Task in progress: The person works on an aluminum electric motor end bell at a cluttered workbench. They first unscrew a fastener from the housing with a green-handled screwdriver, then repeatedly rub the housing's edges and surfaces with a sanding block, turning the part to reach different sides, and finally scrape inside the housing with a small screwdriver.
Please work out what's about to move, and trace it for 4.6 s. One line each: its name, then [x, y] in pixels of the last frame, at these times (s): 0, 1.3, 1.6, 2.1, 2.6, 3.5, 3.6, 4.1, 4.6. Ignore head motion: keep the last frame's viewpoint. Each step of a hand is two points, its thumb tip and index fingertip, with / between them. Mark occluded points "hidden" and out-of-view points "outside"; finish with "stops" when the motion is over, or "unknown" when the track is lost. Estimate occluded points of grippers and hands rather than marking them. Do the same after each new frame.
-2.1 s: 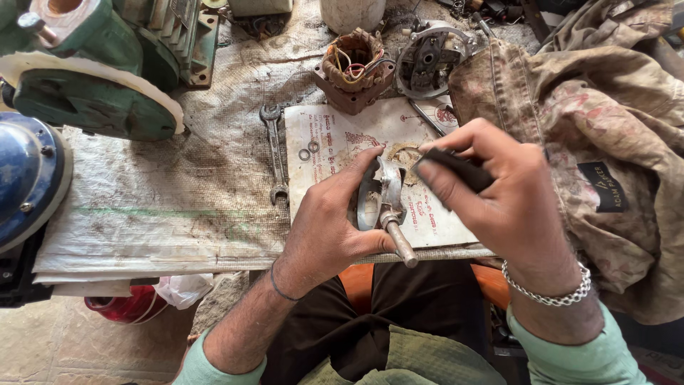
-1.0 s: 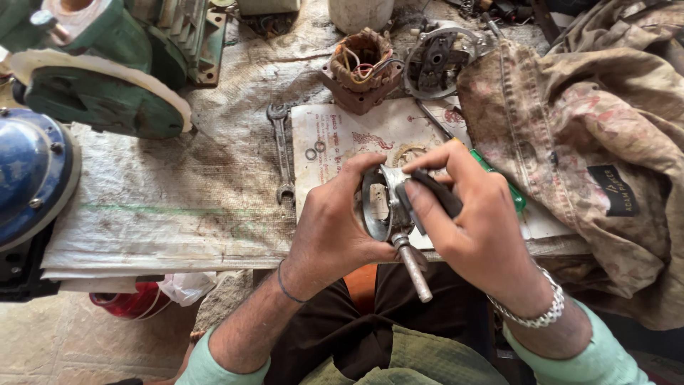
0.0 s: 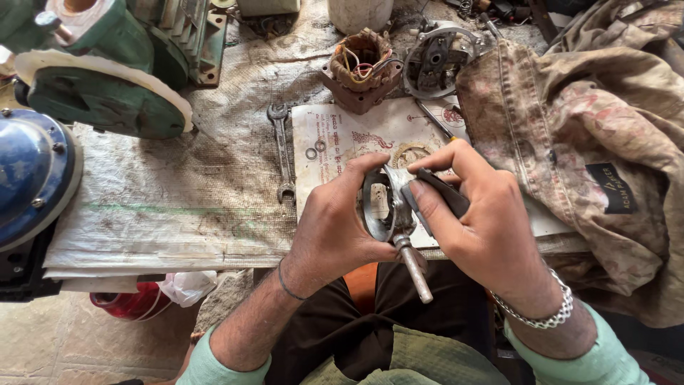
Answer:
dark gray sanding block: [436, 195] [451, 188] [452, 173] [450, 177] [452, 174] [464, 183] [439, 200] [445, 167] [434, 191]
left hand: [414, 254]/[386, 157] [418, 258]/[397, 161] [417, 256]/[397, 163] [421, 257]/[397, 160] [418, 250]/[394, 157] [420, 260]/[382, 160] [417, 247]/[380, 151] [422, 247]/[386, 138] [424, 253]/[373, 137]
right hand: [416, 183]/[417, 168] [426, 186]/[427, 159] [432, 176]/[434, 154] [428, 177]/[428, 157] [432, 170]/[437, 147] [438, 177]/[445, 158] [417, 207]/[416, 177] [420, 164]/[427, 138] [414, 195]/[420, 169]

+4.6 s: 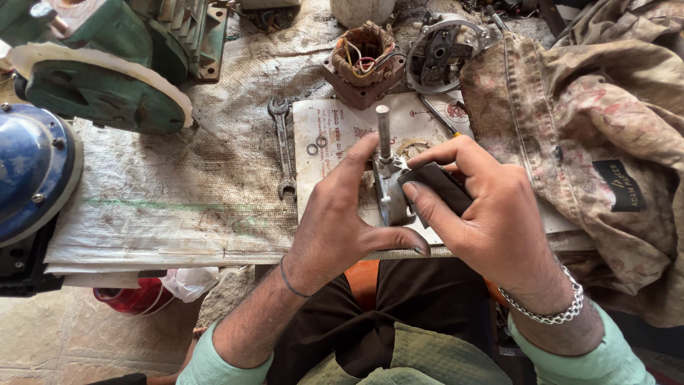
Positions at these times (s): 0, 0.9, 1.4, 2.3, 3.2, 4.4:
dark gray sanding block: [436, 188] [448, 208] [456, 189] [453, 190] [424, 187] [419, 198]
left hand: [425, 250]/[375, 133] [427, 247]/[389, 143] [429, 247]/[389, 145] [425, 251]/[386, 139] [420, 222]/[391, 148] [425, 264]/[400, 156]
right hand: [416, 192]/[422, 166] [422, 209]/[423, 198] [422, 186]/[438, 185] [420, 189]/[433, 181] [431, 194]/[419, 172] [437, 219]/[411, 197]

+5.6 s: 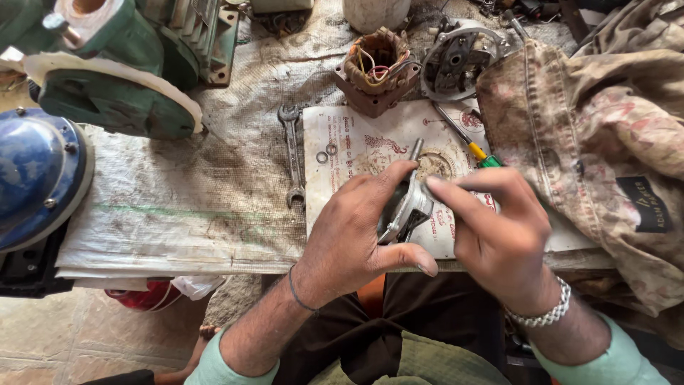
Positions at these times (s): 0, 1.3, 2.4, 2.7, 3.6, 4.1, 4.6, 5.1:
aluminum motor end bell with rod: [406, 210] [405, 209] [407, 214] [405, 215] [386, 206] [392, 206] [381, 202] [390, 210]
dark gray sanding block: [438, 196] hidden [438, 192] [446, 189] [434, 198] [434, 185] [442, 184] [431, 214]
left hand: [434, 278]/[407, 165] [437, 266]/[410, 161] [423, 257]/[422, 157] [429, 256]/[413, 157] [418, 257]/[396, 156] [436, 256]/[385, 154] [407, 253]/[360, 159] [423, 261]/[366, 175]
right hand: [464, 206]/[436, 181] [462, 212]/[433, 187] [464, 197]/[433, 180] [463, 188]/[442, 170] [447, 202]/[433, 183] [444, 199]/[423, 175] [442, 197]/[431, 170] [423, 221]/[410, 205]

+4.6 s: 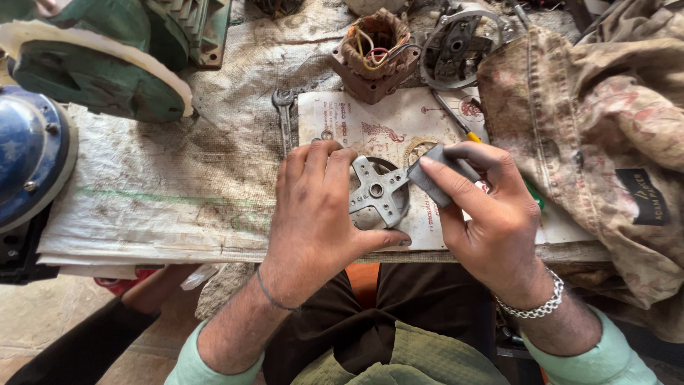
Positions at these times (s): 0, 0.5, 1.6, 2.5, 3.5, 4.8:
aluminum motor end bell with rod: [376, 192] [385, 200] [378, 206] [383, 209] [381, 211] [380, 195]
dark gray sanding block: [438, 175] [427, 205] [437, 186] [438, 184] [440, 182] [420, 234]
left hand: [401, 244]/[356, 148] [417, 252]/[361, 165] [383, 248]/[375, 166] [377, 240]/[373, 238] [388, 266]/[387, 174] [433, 230]/[362, 157]
right hand: [438, 188]/[428, 161] [418, 212]/[406, 196] [441, 190]/[434, 166] [439, 188]/[435, 165] [443, 188]/[438, 165] [430, 232]/[408, 219]

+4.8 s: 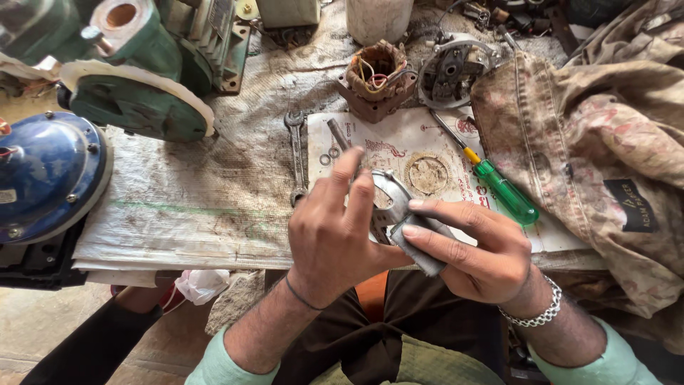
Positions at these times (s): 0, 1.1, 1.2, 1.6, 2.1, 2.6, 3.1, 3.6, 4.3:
aluminum motor end bell with rod: [385, 206] [397, 187] [397, 190] [396, 185] [394, 194] [393, 198] [394, 205] [396, 209] [398, 211]
dark gray sanding block: [423, 244] [428, 206] [427, 208] [439, 211] [423, 216] [426, 219] [442, 208] [441, 223] [444, 217]
left hand: [436, 240]/[367, 171] [409, 228]/[395, 199] [409, 232]/[397, 201] [400, 222]/[392, 185] [393, 224]/[394, 137] [399, 227]/[389, 148] [405, 237]/[392, 161] [406, 238]/[393, 166] [408, 242]/[400, 168]
right hand: [434, 242]/[411, 229] [433, 223]/[416, 184] [435, 233]/[417, 183] [438, 229]/[424, 186] [404, 244]/[412, 191] [418, 237]/[411, 203] [433, 217]/[429, 191] [432, 228]/[423, 209] [435, 220]/[425, 201]

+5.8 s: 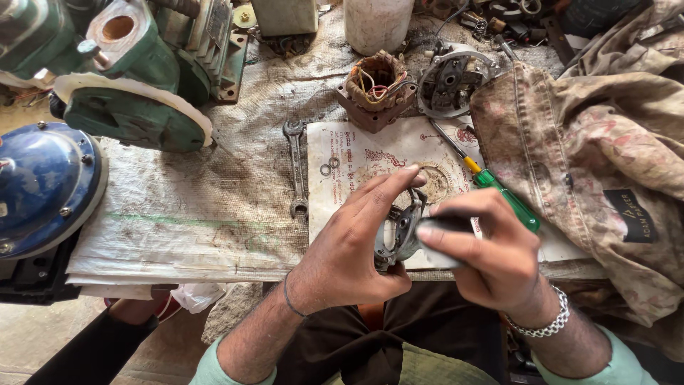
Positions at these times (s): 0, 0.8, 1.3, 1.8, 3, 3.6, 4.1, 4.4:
dark gray sanding block: [446, 242] [443, 238] [447, 252] [442, 219] [454, 204] [444, 207] [434, 208] [429, 206]
left hand: [403, 269]/[414, 163] [397, 264]/[414, 175] [396, 263]/[413, 176] [391, 264]/[404, 173] [386, 265]/[409, 174] [385, 263]/[406, 175] [387, 262]/[408, 176] [385, 264]/[412, 179]
right hand: [452, 244]/[420, 228] [437, 239]/[424, 216] [435, 260]/[424, 236] [442, 223]/[424, 199] [444, 205]/[455, 192] [427, 235]/[436, 183] [439, 219]/[433, 209] [445, 214]/[432, 212]

